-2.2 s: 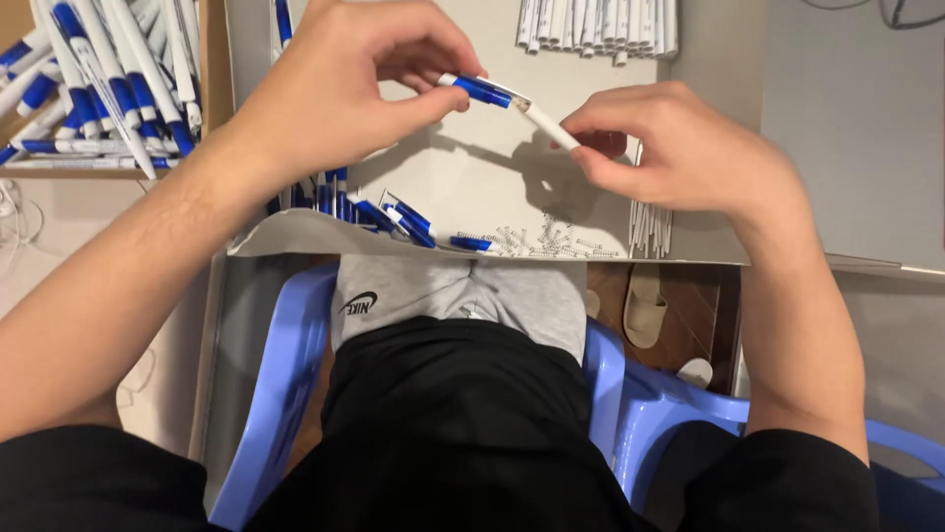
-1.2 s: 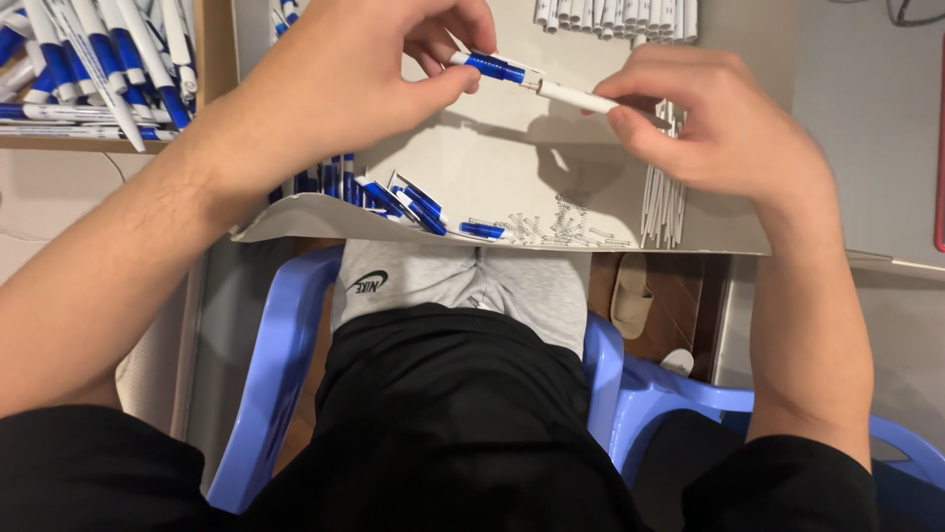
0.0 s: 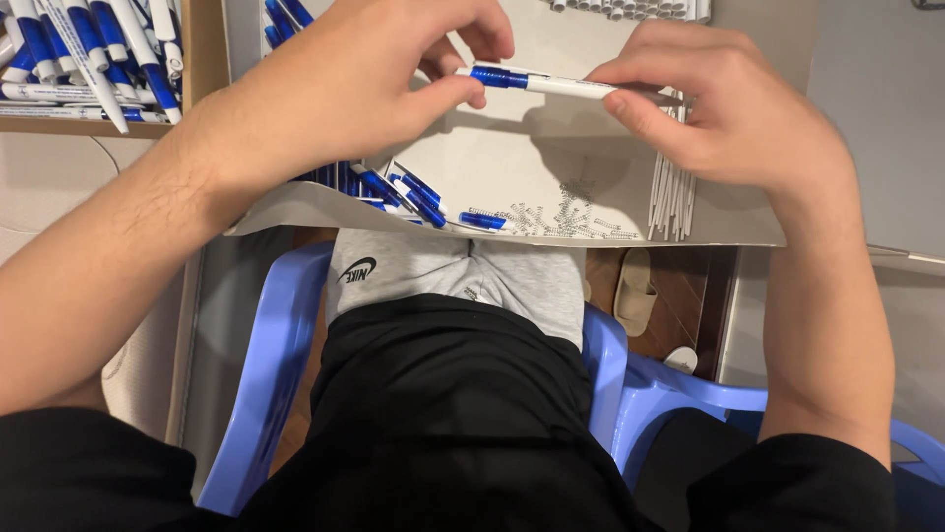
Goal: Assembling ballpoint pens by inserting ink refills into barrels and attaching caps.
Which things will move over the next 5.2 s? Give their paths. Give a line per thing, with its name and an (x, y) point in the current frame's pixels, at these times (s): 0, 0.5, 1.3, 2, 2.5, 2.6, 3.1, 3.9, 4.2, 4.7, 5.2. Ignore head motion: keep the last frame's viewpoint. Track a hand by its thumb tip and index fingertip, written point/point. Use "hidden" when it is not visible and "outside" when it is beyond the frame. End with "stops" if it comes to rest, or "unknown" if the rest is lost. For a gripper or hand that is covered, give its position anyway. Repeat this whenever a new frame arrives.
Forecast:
blue pen cap with white clip: (499, 75) (503, 66) (495, 86) (480, 61) (482, 59) (479, 39) (482, 46) stops
white pen barrel: (591, 90) (592, 66) (591, 82) (563, 76) (569, 81) (578, 67) (580, 95) (583, 100) (581, 99) (580, 102) (580, 106)
left hand: (471, 88)/(497, 63) (490, 80)/(500, 58) (489, 99)/(492, 82) (484, 68)/(498, 61) (480, 87)/(498, 39) (477, 67)/(494, 24) (467, 70)/(499, 25) (479, 64)/(510, 22) (475, 66)/(500, 25) stops
right hand: (609, 96)/(588, 90) (633, 49)/(618, 59) (611, 83)/(599, 80) (621, 51)/(624, 104) (618, 72)/(598, 80) (618, 97)/(599, 61) (622, 115)/(604, 72) (631, 93)/(624, 104) (624, 102)/(617, 90) (618, 113)/(622, 87) (621, 106)/(616, 99)

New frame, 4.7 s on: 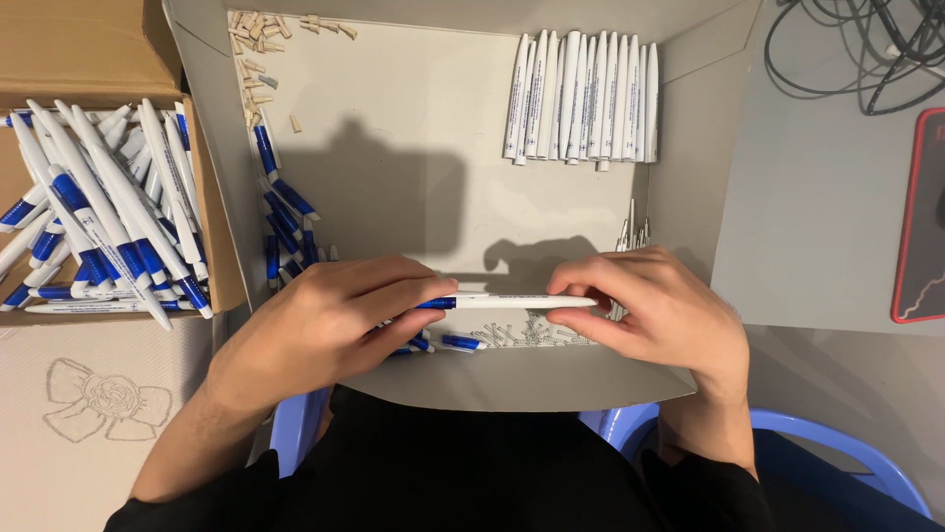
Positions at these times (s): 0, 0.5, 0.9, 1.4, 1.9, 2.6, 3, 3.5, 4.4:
blue pen cap with white clip: (437, 303) (439, 304) (439, 303) (442, 307) (440, 307) (440, 308) (441, 308) (443, 308) (34, 250)
white pen barrel: (526, 301) (526, 304) (525, 304) (524, 305) (525, 303) (526, 303) (526, 309) (525, 306) (74, 159)
left hand: (432, 318)/(450, 291) (431, 317)/(451, 292) (432, 317)/(450, 289) (438, 321)/(454, 294) (438, 322)/(452, 293) (440, 325)/(455, 293) (440, 323)/(457, 291) (443, 327)/(458, 295) (45, 257)/(33, 248)
right hand: (555, 315)/(560, 289) (558, 309)/(556, 296) (548, 328)/(548, 294) (560, 307)/(563, 310) (555, 313)/(557, 298) (556, 311)/(556, 298) (558, 322)/(554, 301) (560, 312)/(561, 305) (589, 277)/(578, 274)

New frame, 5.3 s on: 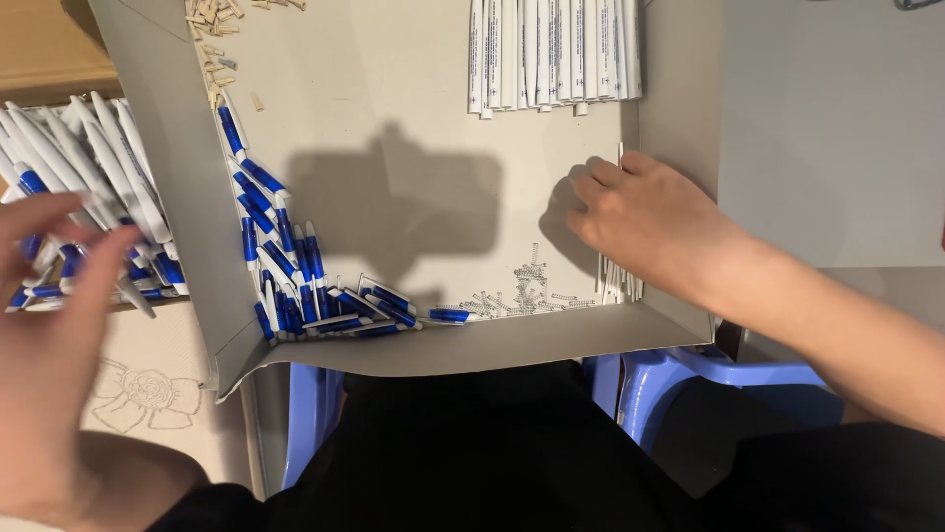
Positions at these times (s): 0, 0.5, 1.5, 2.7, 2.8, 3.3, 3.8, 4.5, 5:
thin white ink refill: hidden (571, 258) (578, 234) hidden hidden (524, 242) (521, 245) (522, 229) (511, 228)
white pen barrel: hidden hidden hidden hidden hidden hidden hidden (424, 166) (447, 226)
left hand: (132, 228)/(87, 203) (488, 248)/(481, 269) (500, 222)/(511, 233) (490, 231)/(487, 263) (510, 238)/(507, 256) (423, 88)/(446, 80) (442, 70)/(431, 89) (431, 173)/(434, 172) (443, 232)/(443, 223)
right hand: (638, 208)/(610, 228) (594, 207)/(587, 216) (601, 234)/(589, 214) (523, 270)/(515, 260) (525, 260)/(513, 255) (519, 250)/(517, 258) (524, 242)/(530, 260) (527, 230)/(524, 242) (525, 229)/(521, 235)

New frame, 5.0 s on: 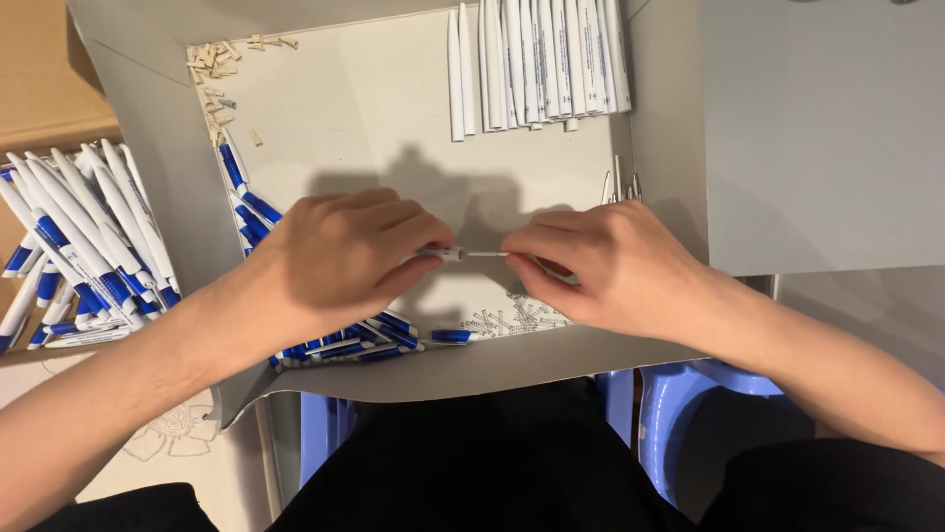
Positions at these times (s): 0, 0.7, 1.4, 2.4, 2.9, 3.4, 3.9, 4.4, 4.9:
thin white ink refill: (502, 254) (530, 253) hidden hidden hidden hidden hidden hidden hidden
white pen barrel: (440, 254) (471, 250) (487, 262) stops
small beige plastic plunger: hidden hidden hidden hidden hidden hidden (450, 229) (474, 256) (473, 257)
left hand: (437, 261)/(436, 251) (462, 257)/(458, 253) (478, 277)/(484, 252) (167, 78)/(203, 71) (170, 74)/(204, 79) (222, 44)/(204, 57) (442, 231)/(445, 229) (467, 253)/(473, 249) (475, 258)/(463, 259)
right hand: (516, 254)/(513, 260) (516, 278)/(492, 246) (496, 291)/(495, 244) (502, 275)/(498, 261) (502, 277)/(502, 263) (501, 276)/(501, 262) (497, 278)/(499, 262) (498, 279)/(500, 259) (502, 277)/(502, 255)

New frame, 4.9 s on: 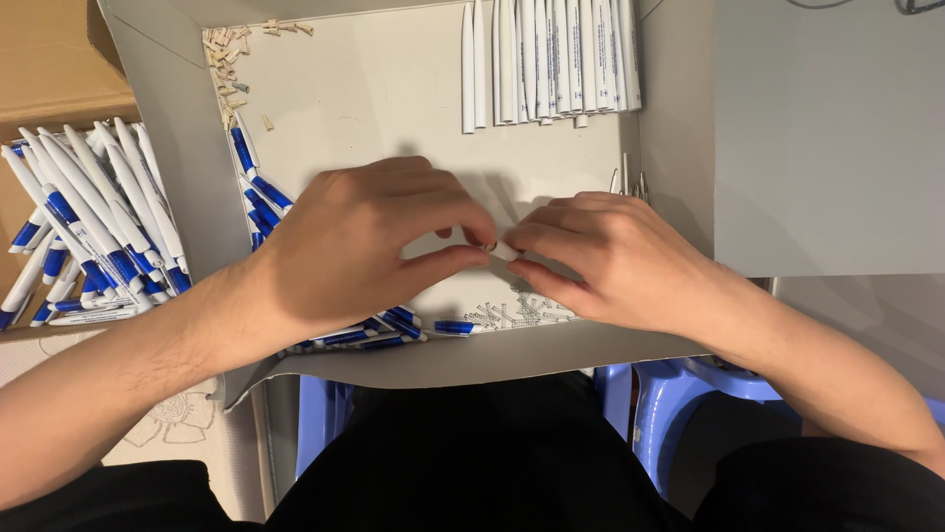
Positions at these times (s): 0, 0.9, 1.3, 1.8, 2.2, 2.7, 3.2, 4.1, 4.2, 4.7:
white pen barrel: (503, 251) (503, 241) (514, 226) (505, 234) (505, 246) (514, 248) (518, 239) (509, 240) (511, 242) (507, 234)
small beige plastic plunger: (489, 247) (492, 236) (505, 215) (491, 222) (474, 230) hidden hidden hidden hidden hidden
blue pen cap with white clip: (455, 327) (454, 298) (453, 286) (408, 243) (410, 249) (415, 268) (407, 270) (395, 270) (395, 274) (375, 263)
left hand: (490, 248)/(479, 249) (453, 310)/(460, 323) (450, 291)/(467, 282) (416, 243)/(418, 205) (409, 241)/(401, 215) (421, 247)/(418, 234) (427, 261)/(436, 255) (422, 264)/(425, 260) (422, 264)/(428, 265) (407, 253)/(413, 256)
right hand: (514, 269)/(515, 248) (514, 256)/(512, 245) (524, 240)/(533, 240) (516, 254)/(517, 248) (513, 262)/(507, 250) (511, 258)/(489, 234) (506, 244)/(499, 223) (513, 246)/(512, 237) (516, 244)/(521, 241) (523, 236)/(520, 229)

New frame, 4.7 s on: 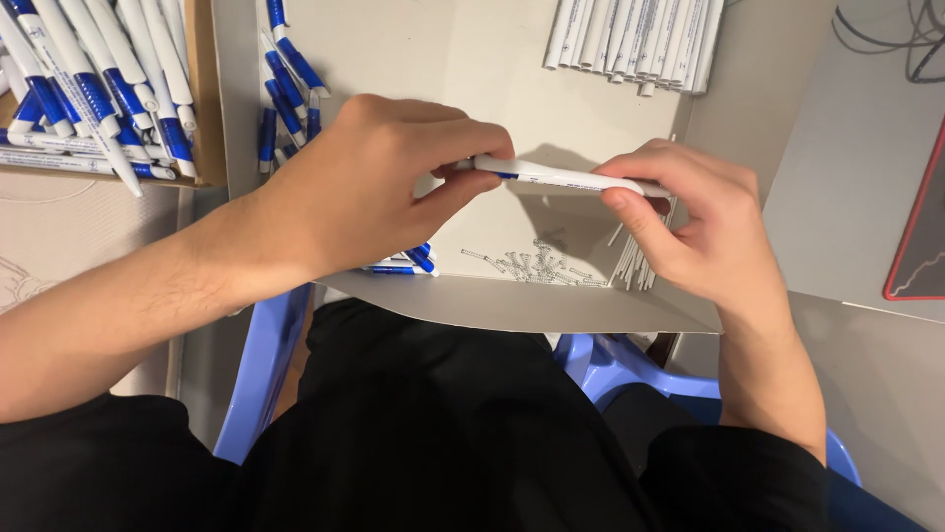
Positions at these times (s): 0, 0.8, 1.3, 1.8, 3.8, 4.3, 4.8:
thin white ink refill: hidden hidden hidden hidden (630, 233) (617, 245) (661, 216)
right hand: (608, 187)/(603, 180) (623, 177)/(611, 216) (616, 186)/(606, 212) (613, 190)/(609, 191) (638, 204)/(659, 219) (677, 213)/(646, 235) (661, 219)/(667, 216)

